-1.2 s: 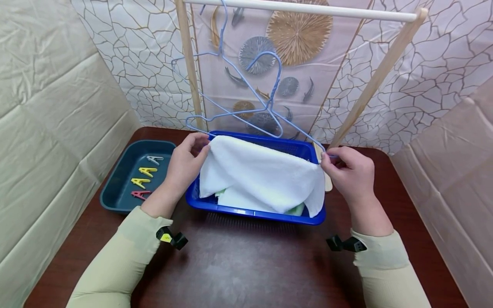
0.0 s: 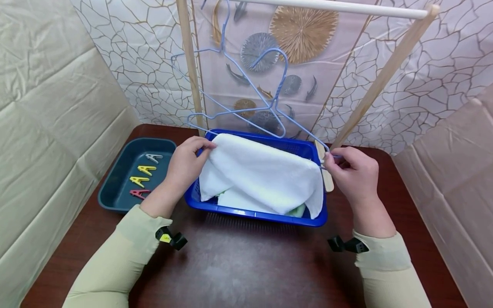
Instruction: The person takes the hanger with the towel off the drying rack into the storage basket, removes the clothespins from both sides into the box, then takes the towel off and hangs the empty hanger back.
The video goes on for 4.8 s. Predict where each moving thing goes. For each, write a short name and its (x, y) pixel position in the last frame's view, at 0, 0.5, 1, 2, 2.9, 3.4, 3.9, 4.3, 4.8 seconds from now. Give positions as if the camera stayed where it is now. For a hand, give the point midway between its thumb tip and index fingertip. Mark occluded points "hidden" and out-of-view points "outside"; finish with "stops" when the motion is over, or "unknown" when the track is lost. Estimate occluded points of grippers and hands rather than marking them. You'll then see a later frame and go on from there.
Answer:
white towel: (260, 175) (261, 173) (261, 173) (262, 174) (255, 185) stops
light blue wire hanger: (272, 110) (280, 108) (283, 108) (282, 106) (289, 111) (290, 113) (299, 117) (342, 88) (386, 63)
left hand: (219, 148) (219, 150) (220, 149) (229, 141) (231, 155) (224, 149) (208, 126) (199, 100) (201, 94)
right hand: (331, 154) (338, 155) (339, 156) (341, 156) (343, 161) (346, 163) (365, 165) (398, 154) (425, 143)

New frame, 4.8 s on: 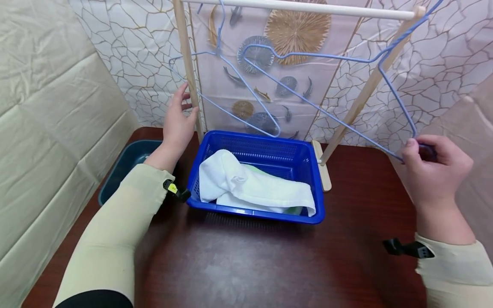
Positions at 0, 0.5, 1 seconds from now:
light blue wire hanger: (375, 63) (345, 59) hidden
right hand: (415, 140) (391, 129) unknown

